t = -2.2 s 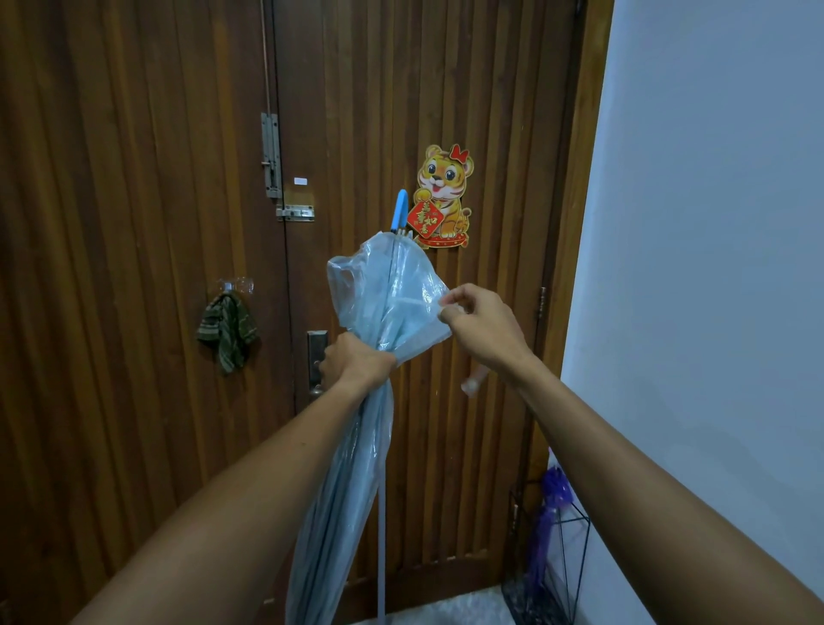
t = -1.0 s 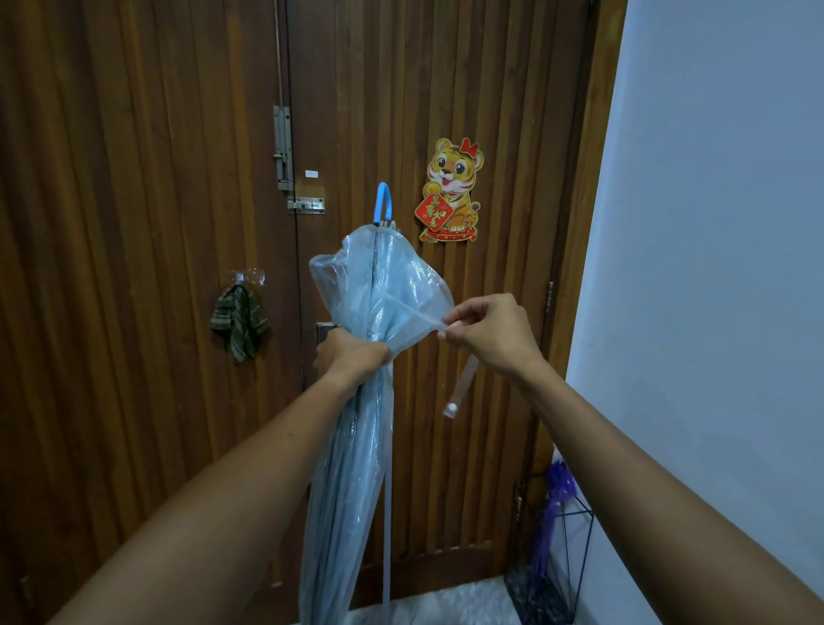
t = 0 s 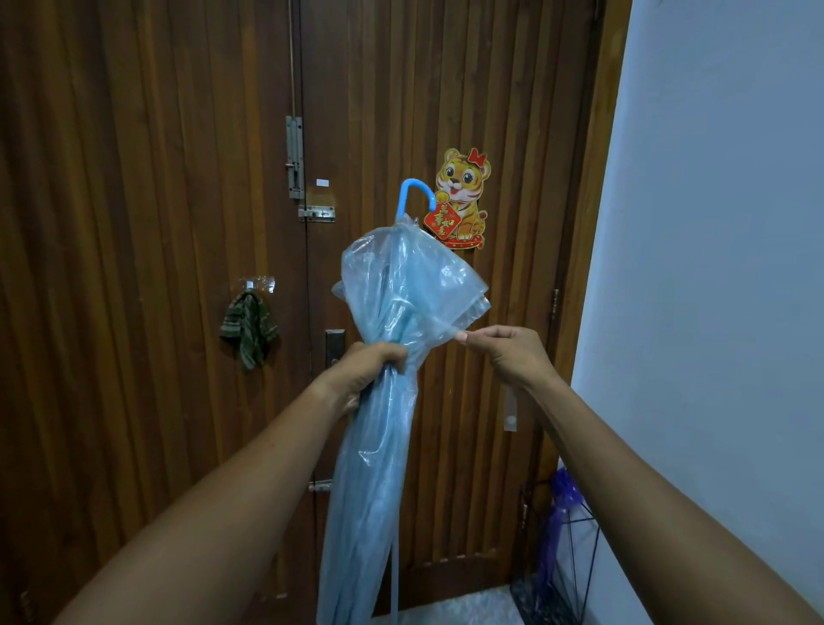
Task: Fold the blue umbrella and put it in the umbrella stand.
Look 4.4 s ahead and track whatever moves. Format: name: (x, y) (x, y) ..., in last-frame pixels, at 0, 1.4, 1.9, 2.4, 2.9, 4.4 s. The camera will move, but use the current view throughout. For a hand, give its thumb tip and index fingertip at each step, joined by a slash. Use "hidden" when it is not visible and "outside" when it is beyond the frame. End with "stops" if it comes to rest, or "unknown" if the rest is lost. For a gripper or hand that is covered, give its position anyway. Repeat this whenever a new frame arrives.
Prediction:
blue translucent umbrella: (384, 406) (405, 410) (417, 414) (417, 426) (404, 420) (459, 421)
left hand: (404, 373)/(410, 369) (425, 395)/(425, 382) (438, 390)/(485, 395) (448, 394)/(439, 380) (431, 395)/(445, 381) (503, 392)/(455, 358)
right hand: (456, 332)/(462, 341) (448, 335)/(474, 327) (458, 340)/(453, 350) (425, 334)/(442, 336) (456, 335)/(462, 349) (462, 338)/(480, 346)

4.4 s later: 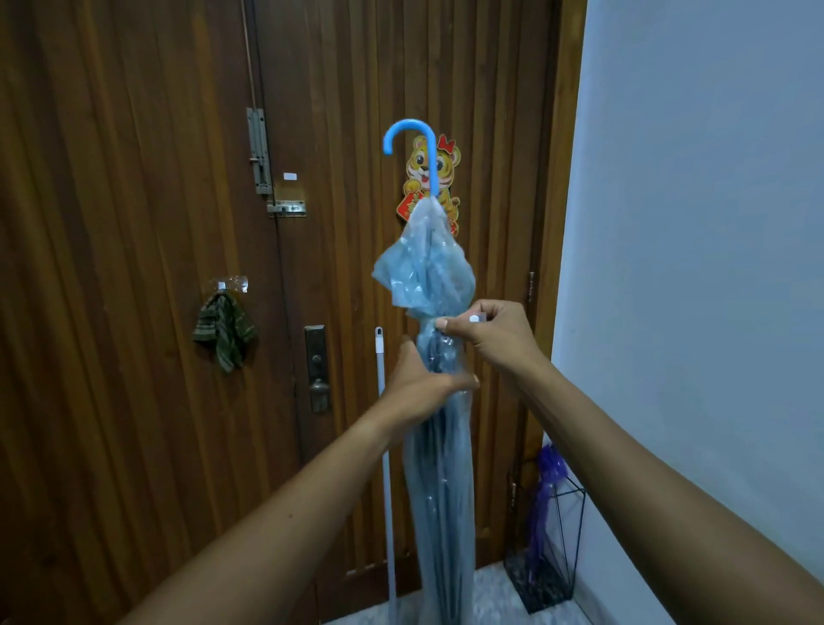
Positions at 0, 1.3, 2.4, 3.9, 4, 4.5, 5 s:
blue translucent umbrella: (439, 406) (377, 394) (458, 385) (570, 328) (572, 327) (577, 330) (562, 349)
left hand: (481, 374)/(433, 344) (406, 340)/(371, 317) (467, 336)/(473, 334) (579, 292)/(581, 299) (578, 294)/(584, 299) (584, 304)/(586, 309) (565, 328)/(569, 333)
right hand: (437, 324)/(456, 331) (404, 317)/(398, 315) (473, 322)/(471, 323) (583, 287)/(571, 288) (583, 287)/(571, 289) (583, 294)/(594, 294) (565, 327)/(569, 323)

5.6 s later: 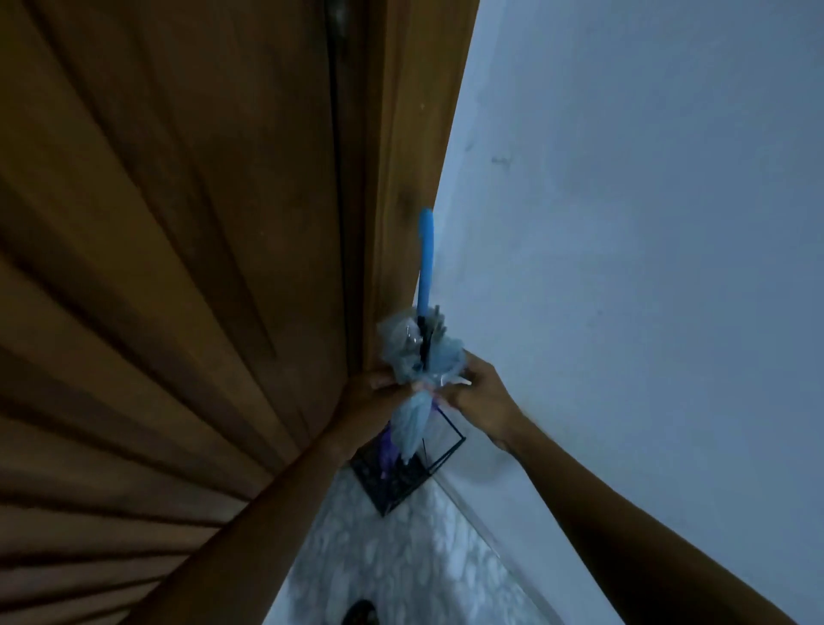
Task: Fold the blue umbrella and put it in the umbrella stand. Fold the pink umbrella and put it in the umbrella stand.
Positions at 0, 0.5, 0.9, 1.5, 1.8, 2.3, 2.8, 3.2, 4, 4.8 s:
blue translucent umbrella: (415, 393) (417, 452) (422, 455) (413, 402) stops
left hand: (418, 387)/(422, 381) (414, 441)/(414, 438) (412, 442)/(410, 435) outside unknown
right hand: (428, 391)/(432, 369) (416, 448)/(425, 431) (432, 441)/(448, 416) outside unknown

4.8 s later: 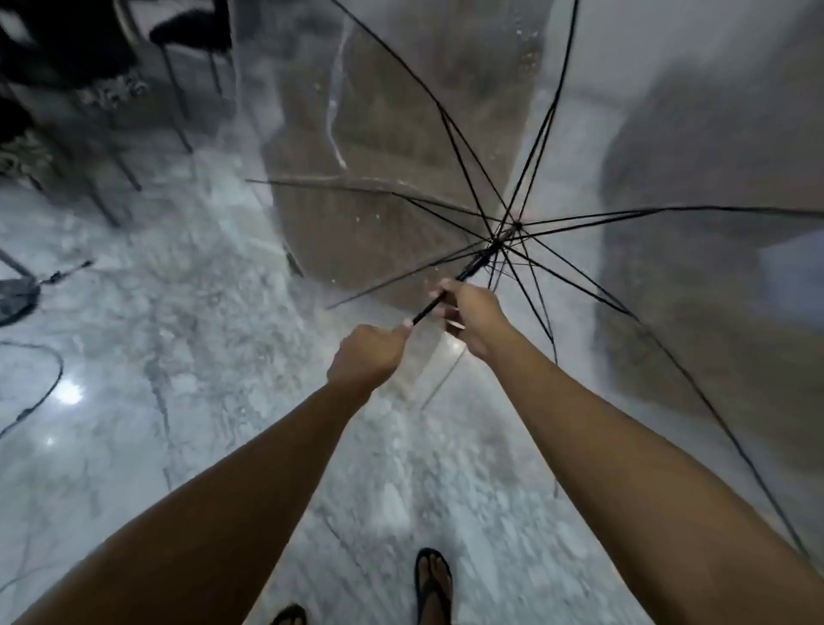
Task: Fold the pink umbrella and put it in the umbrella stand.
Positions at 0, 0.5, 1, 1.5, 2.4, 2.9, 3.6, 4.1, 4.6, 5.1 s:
left hand: (409, 315)/(397, 356) outside unknown
right hand: (441, 287)/(436, 290) outside unknown

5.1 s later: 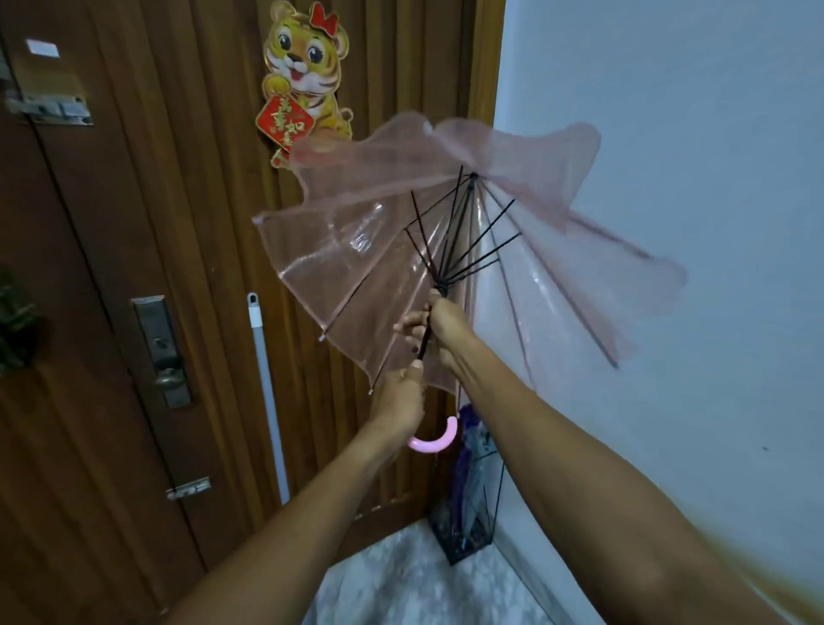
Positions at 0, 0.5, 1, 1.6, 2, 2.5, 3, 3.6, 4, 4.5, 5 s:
pink translucent umbrella: (448, 264) (441, 308) (408, 290) (434, 296) (458, 301) (396, 342) (412, 351) (384, 364) (383, 361) (394, 347) (396, 345)
left hand: (415, 359)/(427, 390) (418, 367)/(431, 381) (377, 333)/(393, 361) (401, 367)/(401, 406) (443, 385)/(421, 411) (407, 369)/(419, 305) (410, 352)/(415, 330) (389, 337)/(399, 333) (383, 337)/(404, 323) (398, 332)/(418, 328) (401, 331)/(428, 332)
right hand: (434, 299)/(422, 307) (425, 344)/(414, 357) (422, 351)/(402, 355) (438, 279)/(464, 310) (454, 326)/(463, 315) (452, 365)/(429, 352) (430, 350)/(415, 292) (400, 325)/(411, 331) (415, 312)/(415, 322) (427, 304)/(441, 303) (408, 300)/(409, 280)

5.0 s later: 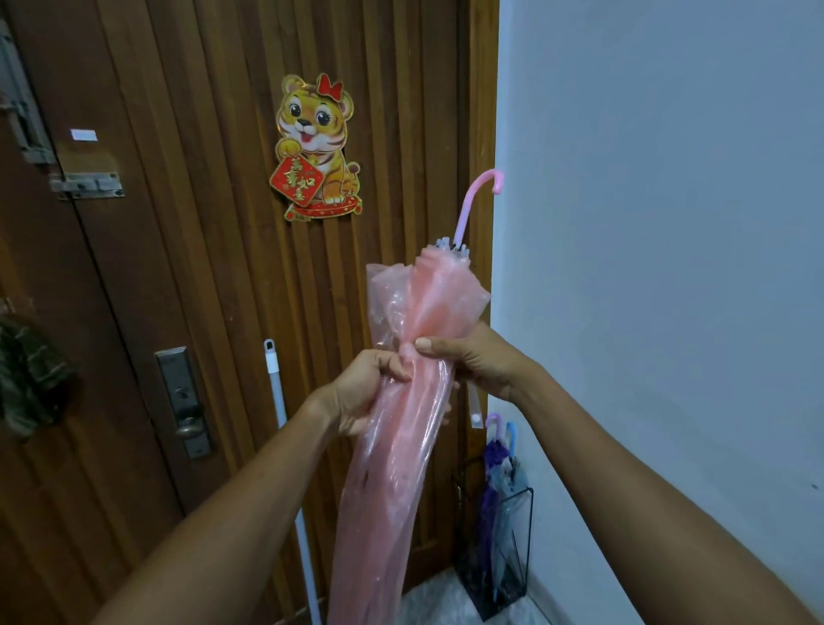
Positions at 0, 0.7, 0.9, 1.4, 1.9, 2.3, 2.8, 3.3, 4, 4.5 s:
pink translucent umbrella: (407, 393) (378, 396) (377, 395) (388, 401) (367, 401) (370, 395) (376, 389) (378, 376) (408, 375) (391, 378)
left hand: (410, 379)/(439, 378) (404, 389)/(392, 374) (403, 387)/(387, 366) (402, 416)/(402, 391) (392, 385)/(385, 365) (401, 382)/(397, 367) (405, 372)/(398, 356) (405, 372)/(401, 359) (452, 386)/(425, 343) (418, 375)/(414, 348)
right hand: (417, 348)/(418, 327) (425, 348)/(431, 358) (418, 348)/(419, 351) (425, 310)/(419, 317) (426, 357)/(427, 363) (422, 363)/(426, 367) (427, 345)/(445, 359) (429, 335)/(440, 357) (405, 328)/(418, 311) (414, 330)/(432, 344)

